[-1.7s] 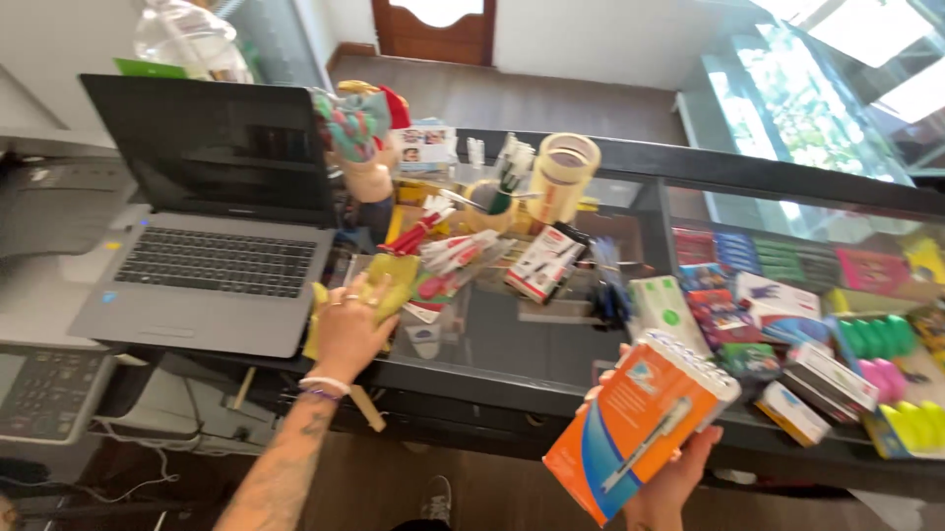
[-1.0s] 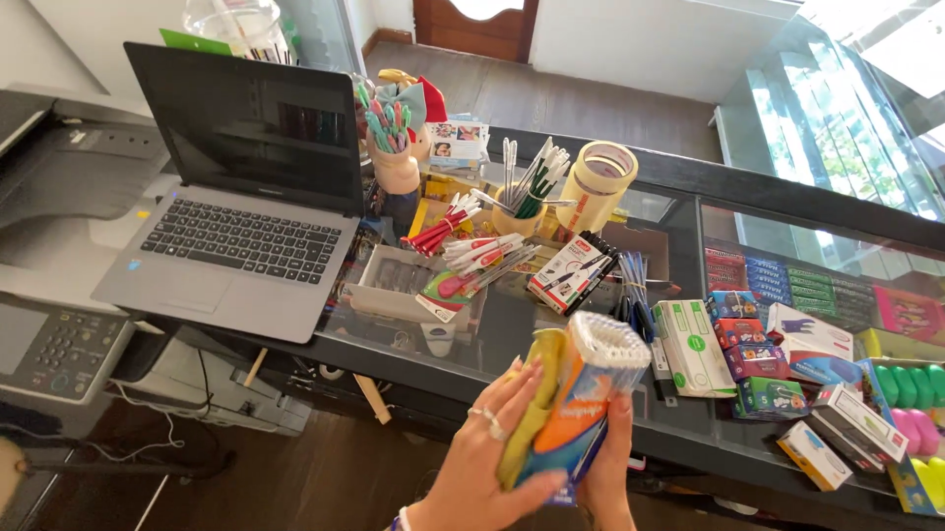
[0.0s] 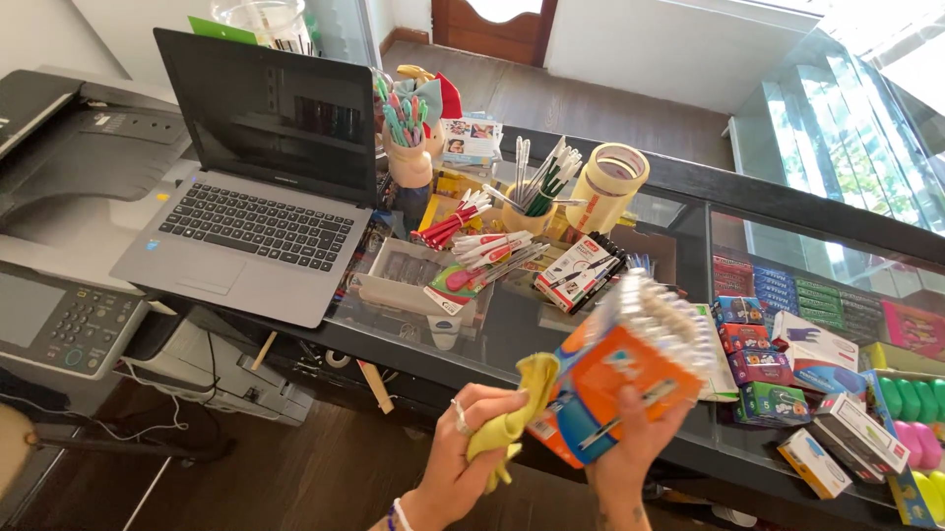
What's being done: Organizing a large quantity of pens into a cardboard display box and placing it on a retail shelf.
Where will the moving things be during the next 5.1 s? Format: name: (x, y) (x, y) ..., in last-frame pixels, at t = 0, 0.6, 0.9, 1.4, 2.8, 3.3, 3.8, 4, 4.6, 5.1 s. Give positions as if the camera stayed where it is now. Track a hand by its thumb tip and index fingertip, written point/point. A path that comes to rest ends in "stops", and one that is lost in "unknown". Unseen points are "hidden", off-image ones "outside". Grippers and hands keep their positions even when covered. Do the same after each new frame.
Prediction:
orange and blue cardboard box of pens: (620, 376) (598, 395) (597, 434) (609, 392) outside outside outside outside hidden hidden
yellow cleaning cloth: (512, 416) (522, 439) (510, 437) (521, 418) (558, 346) hidden hidden hidden hidden hidden
left hand: (505, 434)/(522, 405) (524, 402)/(525, 364) (509, 389)/(528, 363) (515, 435)/(538, 391) outside outside outside outside outside outside
right hand: (627, 389)/(683, 354) (546, 445)/(605, 409) (543, 466)/(575, 408) (556, 424)/(646, 358) outside outside outside unknown

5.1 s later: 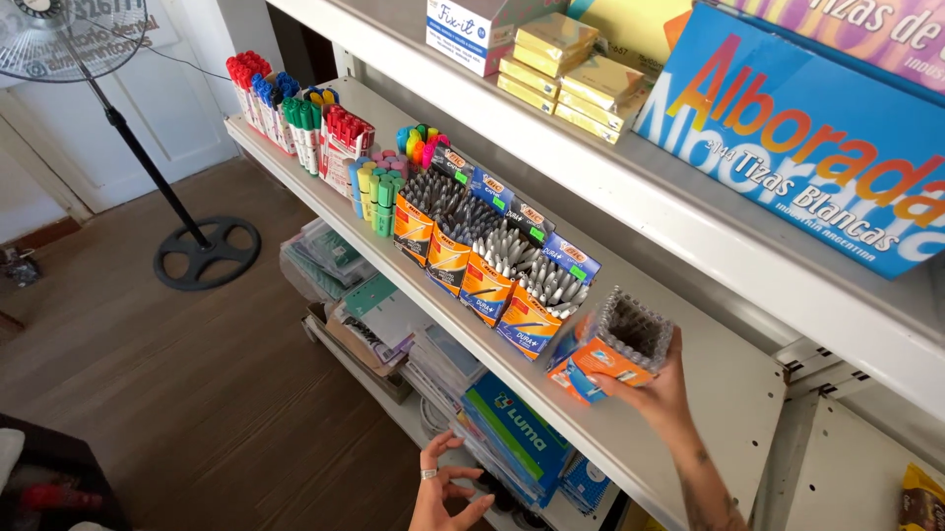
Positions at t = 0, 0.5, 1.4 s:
left hand: (492, 486)/(454, 430) (504, 486)/(467, 416) (578, 429)/(576, 342)
right hand: (599, 382)/(641, 328) (637, 387)/(635, 346) (568, 378)/(639, 346)

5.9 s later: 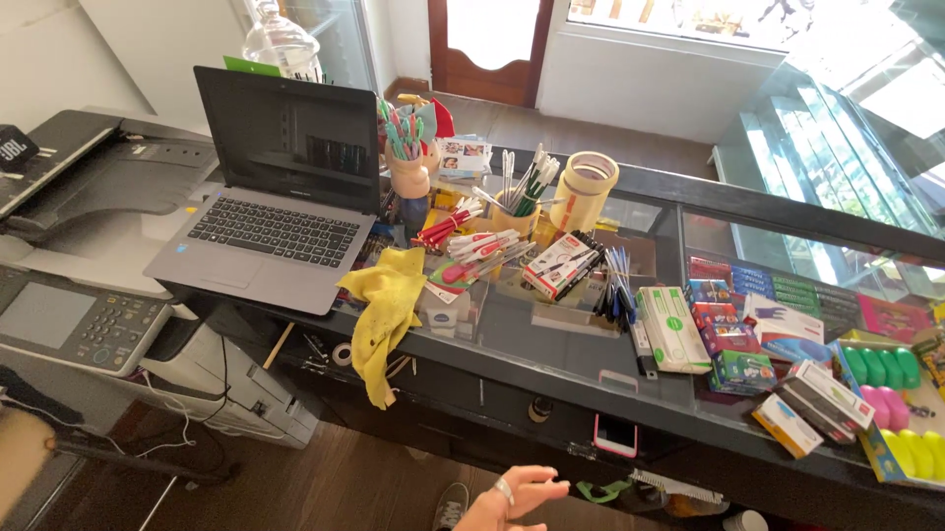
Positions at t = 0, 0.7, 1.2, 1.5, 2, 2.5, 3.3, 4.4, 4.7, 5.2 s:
yellow cleaning cloth: (382, 310) (382, 310) (382, 310) (382, 310) (382, 310) (382, 310) (382, 310) (382, 310) (392, 338) (396, 294)
bunch of clear and white pens: (532, 174) (532, 174) (532, 174) (532, 174) (532, 174) (533, 175) (519, 157) (412, 245) (447, 223) (439, 197)
bundle of green pens with white caps: (533, 192) (533, 192) (533, 192) (533, 192) (533, 192) (543, 194) (540, 209) (529, 198) stops
left hand: (545, 520)/(560, 479) (468, 302)/(491, 289) (481, 174)/(487, 171) (519, 165)/(521, 174) (485, 216)/(485, 195) (541, 191)/(520, 186) (544, 160)/(542, 157) (430, 283)/(433, 260) (424, 302)/(404, 254) (365, 233)/(384, 224)

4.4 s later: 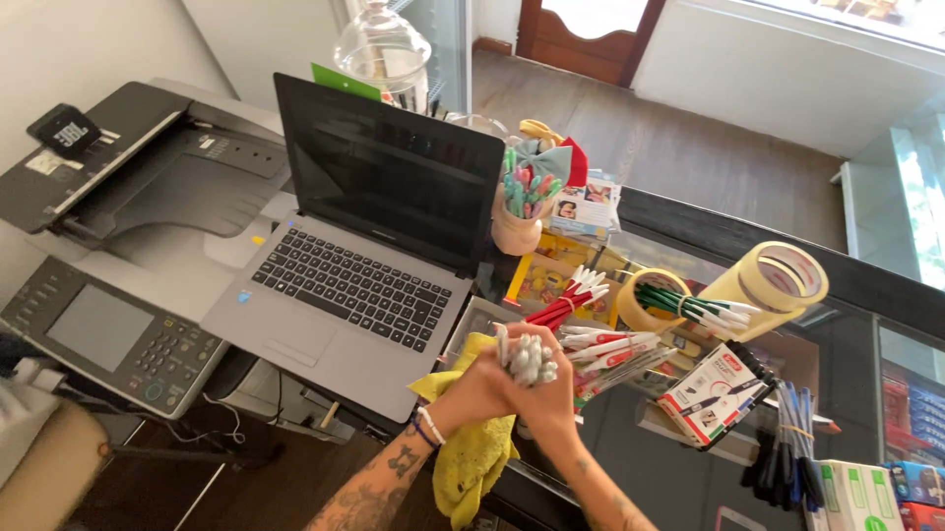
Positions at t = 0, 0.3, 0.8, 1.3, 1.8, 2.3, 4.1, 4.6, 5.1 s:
yellow cleaning cloth: (470, 442) (469, 437) (488, 411) (502, 414) (492, 366) stops
bunch of clear and white pens: (526, 358) (582, 348) (601, 355) (612, 365) (639, 367) (638, 414) (677, 475) (679, 478) (642, 467)
left hand: (535, 395)/(540, 360) (525, 423)/(504, 345) (472, 349)/(493, 326) (482, 362)/(500, 328) (567, 428)/(558, 333) (568, 425)/(598, 403) (688, 494)/(701, 471) (668, 479)/(693, 447) (655, 455)/(679, 453)
right hand: (482, 367)/(506, 327) (562, 331)/(564, 331) (632, 324)/(631, 326) (590, 347)/(623, 349) (664, 338)/(667, 341) (594, 406)/(619, 389) unknown

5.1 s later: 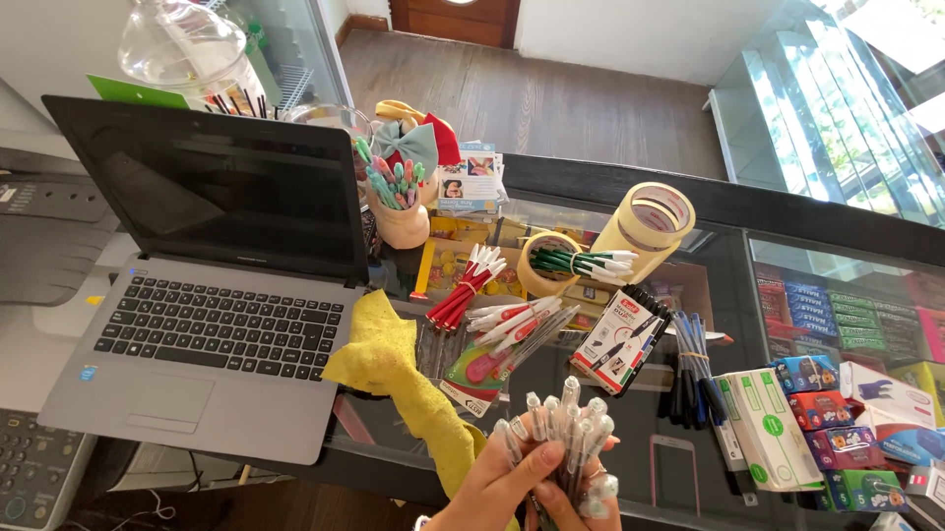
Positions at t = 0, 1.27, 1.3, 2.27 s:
bunch of clear and white pens: (558, 447) (562, 444) (562, 445) (534, 422)
left hand: (560, 440)/(586, 426) (559, 417)/(574, 410) (558, 418)/(572, 409) (574, 454)/(563, 447)
right hand: (548, 487)/(577, 432) (550, 502)/(565, 471) (550, 503)/(564, 472) (504, 470)/(528, 413)

